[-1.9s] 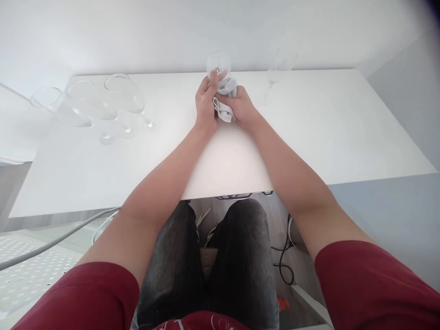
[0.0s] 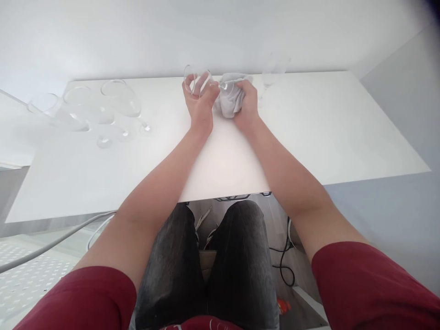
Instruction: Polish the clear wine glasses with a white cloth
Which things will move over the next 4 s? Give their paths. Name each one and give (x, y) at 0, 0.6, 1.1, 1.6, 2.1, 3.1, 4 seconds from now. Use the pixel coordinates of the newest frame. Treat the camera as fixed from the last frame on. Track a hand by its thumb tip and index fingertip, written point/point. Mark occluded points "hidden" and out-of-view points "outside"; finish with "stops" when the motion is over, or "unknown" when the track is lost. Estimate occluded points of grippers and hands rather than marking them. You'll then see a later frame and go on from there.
white cloth: (231, 95) (239, 89) (244, 86) (247, 87) (238, 92) stops
clear wine glass: (203, 82) (212, 89) (214, 87) (217, 87) (212, 88) stops
left hand: (209, 77)/(194, 70) (211, 72)/(208, 77) (192, 74)/(205, 74) (194, 84)/(200, 73) (200, 79)/(204, 70) (199, 76)/(207, 73) (197, 80)/(206, 72)
right hand: (234, 76)/(232, 84) (234, 77)/(239, 87) (238, 75)/(240, 89) (244, 69)/(246, 87) (235, 80)/(239, 91) (238, 75)/(239, 90) (236, 78)/(239, 89)

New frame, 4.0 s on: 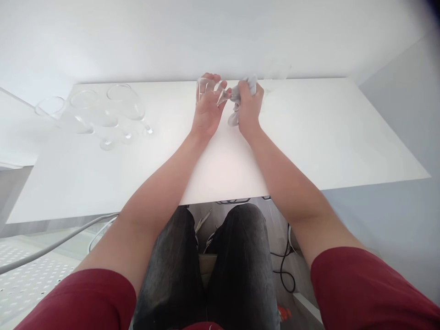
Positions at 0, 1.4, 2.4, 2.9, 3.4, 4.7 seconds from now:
white cloth: (241, 94) (236, 110) (223, 98) (218, 101) (227, 95) (248, 90)
clear wine glass: (214, 93) (213, 93) (210, 96) (208, 93) (222, 81) (246, 79)
left hand: (200, 84)/(209, 77) (203, 82)/(204, 75) (208, 76)/(213, 84) (207, 75)/(207, 77) (186, 79)/(201, 74) (213, 88)/(216, 93)
right hand: (239, 83)/(241, 93) (230, 90)/(235, 99) (210, 93)/(219, 91) (210, 108)/(211, 84) (217, 95)/(226, 68) (236, 87)/(253, 80)

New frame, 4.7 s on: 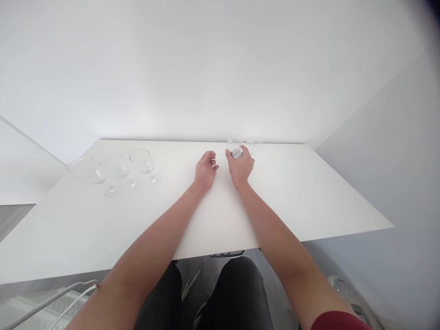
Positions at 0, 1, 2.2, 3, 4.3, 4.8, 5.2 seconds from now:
white cloth: (237, 152) (239, 153) (216, 151) (214, 159) hidden (209, 150) (208, 152)
clear wine glass: (144, 162) (144, 162) (205, 137) (202, 149) (201, 140) (208, 140) (206, 143)
left hand: (211, 152)/(214, 155) (221, 155)/(209, 168) (191, 151)/(206, 150) (194, 140)/(204, 144) (191, 138)/(199, 132) (203, 141)/(206, 134) unknown
right hand: (228, 150)/(240, 146) (230, 152)/(243, 152) (206, 147)/(208, 148) (217, 155)/(210, 148) unknown

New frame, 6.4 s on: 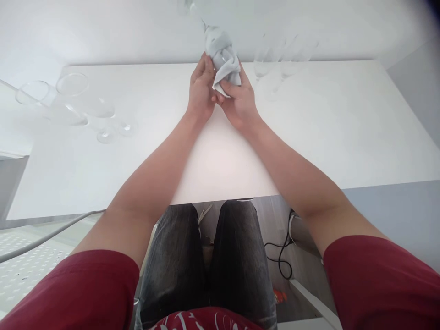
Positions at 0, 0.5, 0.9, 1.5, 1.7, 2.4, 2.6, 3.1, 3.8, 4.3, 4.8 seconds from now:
white cloth: (223, 60) (226, 58) (224, 58) (222, 60) (224, 60) (223, 59) (226, 58) (225, 56) (263, 50) (264, 19) (224, 25)
clear wine glass: (217, 44) (221, 40) (215, 42) (218, 41) (216, 43) (216, 41) (219, 42) (217, 38) (237, 58) (238, 55) (213, 50)
left hand: (210, 51)/(217, 47) (213, 46)/(219, 36) (211, 50)/(225, 48) (205, 52)/(231, 60) unknown
right hand: (221, 73)/(225, 60) (222, 74)/(230, 46) (228, 62)/(224, 68) (216, 69)/(217, 59) (225, 63)/(223, 63) (228, 58)/(221, 61) (238, 52)/(223, 68) (235, 54)/(224, 63) (276, 42)/(236, 56) (260, 42)/(260, 6) (235, 55)/(228, 24)

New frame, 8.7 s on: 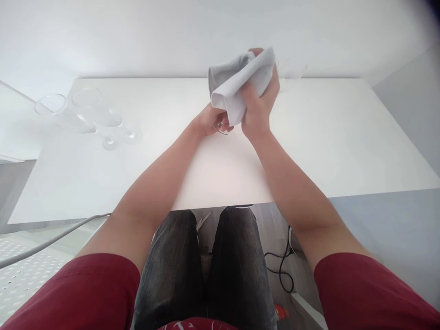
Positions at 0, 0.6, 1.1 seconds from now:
white cloth: (239, 82) (242, 98) (220, 97)
clear wine glass: (234, 88) (237, 104) (227, 97)
right hand: (246, 78)/(249, 64) (235, 82)/(229, 88) (219, 95)/(217, 91)

